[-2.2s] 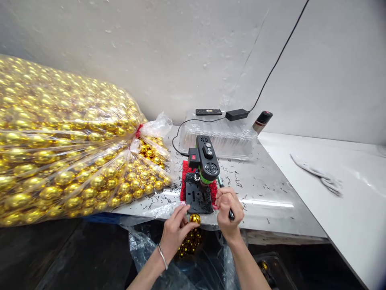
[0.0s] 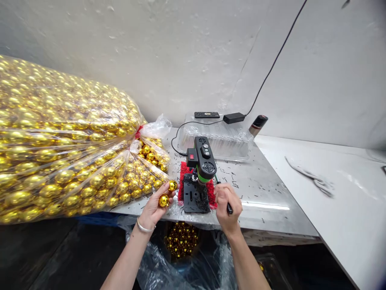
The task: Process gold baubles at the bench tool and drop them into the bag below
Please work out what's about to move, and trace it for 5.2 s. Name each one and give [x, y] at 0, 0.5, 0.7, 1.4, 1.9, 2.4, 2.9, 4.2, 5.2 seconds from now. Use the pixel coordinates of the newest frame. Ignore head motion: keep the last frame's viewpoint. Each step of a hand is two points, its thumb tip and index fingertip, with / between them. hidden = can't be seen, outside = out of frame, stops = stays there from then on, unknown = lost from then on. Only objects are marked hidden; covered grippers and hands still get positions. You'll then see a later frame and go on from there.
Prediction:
black drill press lever: [226, 200] [226, 200] [226, 200] [227, 202] [226, 203] [225, 204] [225, 205] [220, 209] [225, 201]
gold bauble: [173, 186] [186, 196] [186, 195] [194, 190] [194, 191] [194, 194] [192, 192] [197, 194] hidden
gold bauble: [164, 201] [178, 209] [177, 209] hidden hidden hidden hidden hidden [185, 201]
left hand: [169, 186]/[172, 181] [184, 190]/[186, 191] [185, 191]/[188, 189] [199, 193]/[194, 185] [197, 195]/[194, 187] [196, 198]/[193, 189] [195, 194]/[193, 187] [200, 196]/[199, 189] [185, 199]/[187, 198]

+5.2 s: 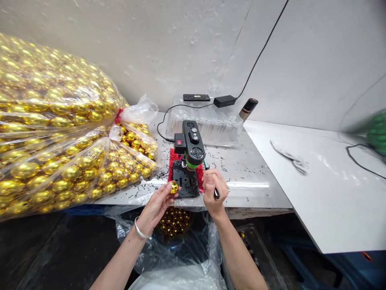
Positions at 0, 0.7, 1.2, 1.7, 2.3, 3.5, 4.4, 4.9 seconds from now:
black drill press lever: [213, 185] [212, 187] [207, 191] [207, 192] [213, 184] [211, 186] stops
gold bauble: [174, 188] [187, 178] [187, 178] [187, 179] [180, 221] hidden hidden hidden
left hand: [174, 186]/[176, 184] [189, 181]/[187, 173] [190, 181]/[187, 174] [190, 181]/[187, 173] [182, 228]/[184, 211] unknown
right hand: [209, 178]/[205, 191] [207, 180]/[203, 190] [205, 189]/[199, 193] [205, 185]/[199, 192] [209, 177]/[204, 188] [208, 180]/[203, 190] stops

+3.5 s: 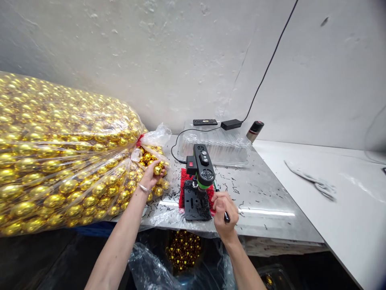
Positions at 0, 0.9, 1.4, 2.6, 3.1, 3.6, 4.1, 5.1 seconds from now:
black drill press lever: [223, 208] [223, 208] [223, 209] [222, 209] [222, 209] [222, 209] [224, 209] [214, 216]
gold bauble: hidden [179, 204] [181, 203] [181, 206] [180, 208] [185, 201] [196, 197] [199, 200]
right hand: [220, 201]/[214, 212] [220, 201]/[214, 212] [219, 201]/[214, 212] [219, 202]/[215, 214] [219, 202]/[214, 214] [219, 202]/[214, 214] [219, 201]/[214, 212] [212, 212]/[208, 217]

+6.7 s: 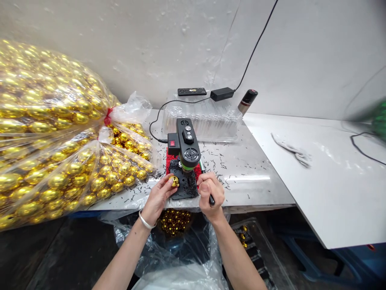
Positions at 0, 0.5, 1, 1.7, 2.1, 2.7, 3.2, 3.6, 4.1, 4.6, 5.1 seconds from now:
black drill press lever: [209, 191] [209, 192] [204, 194] [213, 185] [210, 189] [208, 190] [209, 190] [209, 190] [209, 190] [208, 191] [204, 194]
gold bauble: [174, 181] [184, 177] [184, 176] [180, 179] [173, 245] hidden hidden hidden hidden hidden hidden
gold bauble: hidden hidden hidden hidden hidden hidden [137, 153] [149, 174] [171, 178] [181, 177] [184, 179]
gold bauble: hidden hidden hidden hidden hidden hidden [128, 161] [135, 191] [166, 192] hidden hidden
left hand: [175, 178]/[174, 174] [185, 180]/[183, 173] [188, 182]/[186, 175] [185, 183]/[182, 175] [164, 186]/[165, 178] [153, 163]/[154, 159] [134, 150]/[138, 149] [147, 173]/[150, 163] [177, 178]/[174, 172] [184, 180]/[184, 172] [188, 181]/[186, 175]
right hand: [203, 184]/[199, 195] [203, 186]/[198, 195] [202, 192]/[196, 196] [208, 179]/[202, 192] [206, 180]/[201, 194] [205, 181]/[199, 194] [205, 182]/[200, 195] [205, 182]/[199, 195] [204, 183]/[199, 196] [203, 184]/[199, 195] [202, 191]/[196, 196]

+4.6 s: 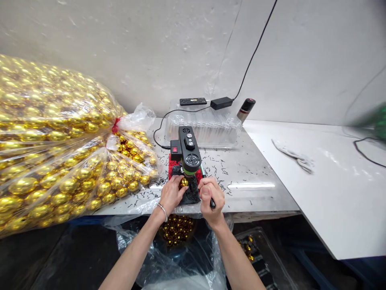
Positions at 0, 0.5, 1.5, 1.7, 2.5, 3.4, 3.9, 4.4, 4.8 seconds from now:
gold bauble: [183, 183] [186, 184] [187, 225] hidden hidden hidden hidden hidden hidden
gold bauble: hidden hidden [170, 242] [171, 237] [183, 182] [186, 183] [177, 243] hidden hidden
left hand: [186, 186]/[186, 178] [190, 187]/[188, 181] [186, 219]/[186, 229] [177, 226]/[178, 222] [186, 185]/[184, 177] [188, 186]/[186, 179] [166, 189]/[165, 178] unknown

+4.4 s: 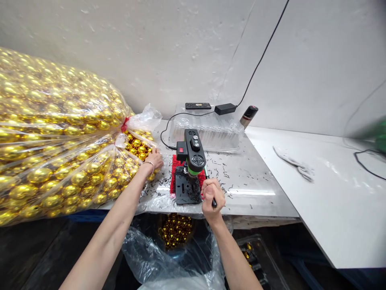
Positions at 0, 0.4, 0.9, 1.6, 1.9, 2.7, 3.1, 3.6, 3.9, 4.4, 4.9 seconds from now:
gold bauble: hidden [159, 158] [152, 172] [176, 187] [181, 183] [189, 185] [189, 185] [185, 190] [183, 228] hidden hidden
gold bauble: hidden hidden [146, 184] [169, 200] [177, 197] hidden hidden hidden [173, 247] [181, 189] [187, 181]
right hand: [209, 188]/[204, 200] [208, 188]/[204, 200] [208, 189]/[204, 200] [208, 189]/[203, 199] [208, 189]/[203, 199] [208, 191]/[202, 199] [207, 196]/[200, 200] [212, 184]/[208, 197] [209, 189]/[204, 199] [208, 190]/[203, 199] [207, 192]/[202, 200]

